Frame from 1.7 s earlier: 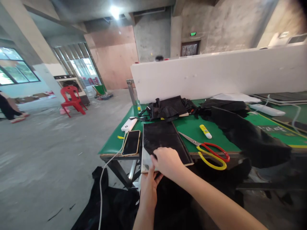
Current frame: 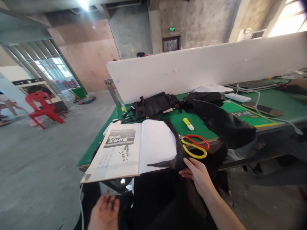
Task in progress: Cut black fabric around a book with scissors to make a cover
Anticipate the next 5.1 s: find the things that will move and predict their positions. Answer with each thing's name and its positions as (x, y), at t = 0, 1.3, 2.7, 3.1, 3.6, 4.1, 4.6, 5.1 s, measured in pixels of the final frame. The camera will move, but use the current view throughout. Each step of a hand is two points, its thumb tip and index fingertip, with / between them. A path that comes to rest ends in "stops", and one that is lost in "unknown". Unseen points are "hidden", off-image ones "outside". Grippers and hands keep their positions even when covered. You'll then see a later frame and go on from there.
red and yellow handled scissors: (192, 145) (191, 145) (241, 163) (236, 170) (221, 167) (208, 160) (201, 161) (197, 161)
left hand: (108, 197)/(108, 192) (156, 164)/(162, 175) (163, 179)/(162, 172) (171, 174)/(170, 171) (170, 176)/(171, 172) (169, 178)/(171, 174) stops
right hand: (183, 158)/(184, 161) (196, 148)/(200, 143) (239, 171)/(228, 165) (233, 176)/(224, 167) (224, 176)/(221, 160) (214, 163)/(205, 155) (206, 159)/(200, 156) (201, 159)/(196, 155)

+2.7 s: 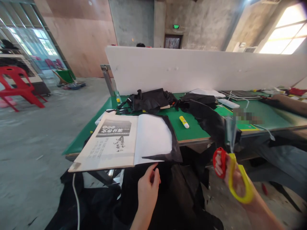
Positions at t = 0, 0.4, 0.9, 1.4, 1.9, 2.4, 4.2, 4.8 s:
red and yellow handled scissors: (231, 160) (224, 166) (212, 163) (201, 155) (195, 156) (192, 155) hidden (207, 165)
left hand: (158, 171)/(157, 165) (166, 167)/(164, 164) (165, 169)/(166, 165) (164, 170)/(166, 167) (164, 169)/(165, 168) (164, 170)/(165, 169) (146, 167)/(145, 157) (156, 162)/(156, 160)
right hand: (230, 165)/(219, 161) (223, 170)/(215, 163) (214, 170)/(213, 156) (208, 158)/(200, 150) (202, 154)/(196, 151) (197, 154)/(193, 150) unknown

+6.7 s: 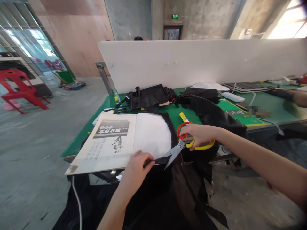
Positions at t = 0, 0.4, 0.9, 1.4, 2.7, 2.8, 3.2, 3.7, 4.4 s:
red and yellow handled scissors: (184, 142) (182, 144) (182, 144) (182, 143) (208, 142) (208, 143) (204, 145) (194, 141) (187, 141)
left hand: (154, 161)/(154, 163) (154, 161)/(154, 164) (153, 160)/(154, 164) (152, 160)/(153, 163) (125, 202)/(128, 191) (139, 192)/(141, 181) (164, 162)/(164, 159) (164, 162)/(165, 166) (163, 164)/(165, 166)
right hand: (192, 149)/(181, 139) (189, 150)/(179, 140) (189, 151)/(180, 140) (187, 148)/(188, 140) (202, 149)/(205, 141) (201, 150)/(204, 144) (205, 153)/(204, 140) (202, 145)/(193, 137) (197, 144)/(185, 137)

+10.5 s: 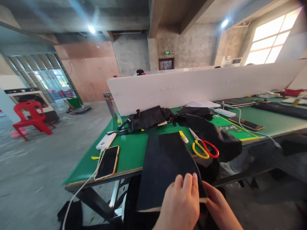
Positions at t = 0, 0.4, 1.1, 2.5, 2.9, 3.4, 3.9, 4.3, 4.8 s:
book with black fabric cover: (167, 169) (168, 173) (152, 162) (148, 165) stops
left hand: (188, 187)/(194, 173) (190, 199)/(197, 185) (145, 187)/(146, 175) (143, 201)/(152, 191) (146, 202)/(155, 197) (130, 224)/(137, 208) (146, 214)/(148, 203) (141, 198)/(143, 189) (145, 209)/(146, 203)
right hand: (196, 193)/(195, 187) (196, 204)/(192, 191) (160, 194)/(159, 199) (163, 167)/(164, 168) (176, 143)/(172, 141) (187, 160)/(186, 168) (173, 166)/(167, 169) (163, 174)/(160, 178) (164, 178)/(159, 184)

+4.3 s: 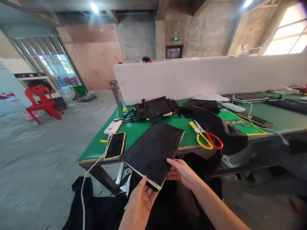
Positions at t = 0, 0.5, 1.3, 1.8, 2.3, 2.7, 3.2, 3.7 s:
left hand: (148, 177)/(149, 170) (150, 186)/(152, 181) (151, 184)/(151, 179) (150, 180)/(150, 176) (151, 181)/(151, 180) (151, 179)/(151, 175) (151, 180)/(151, 177) (151, 175)/(150, 172)
right hand: (169, 159)/(165, 162) (169, 162)/(164, 167) (162, 185)/(155, 167) (160, 181)/(154, 167) (158, 187)/(147, 166) (157, 181)/(149, 169) (154, 175)/(150, 161) (154, 162)/(148, 155)

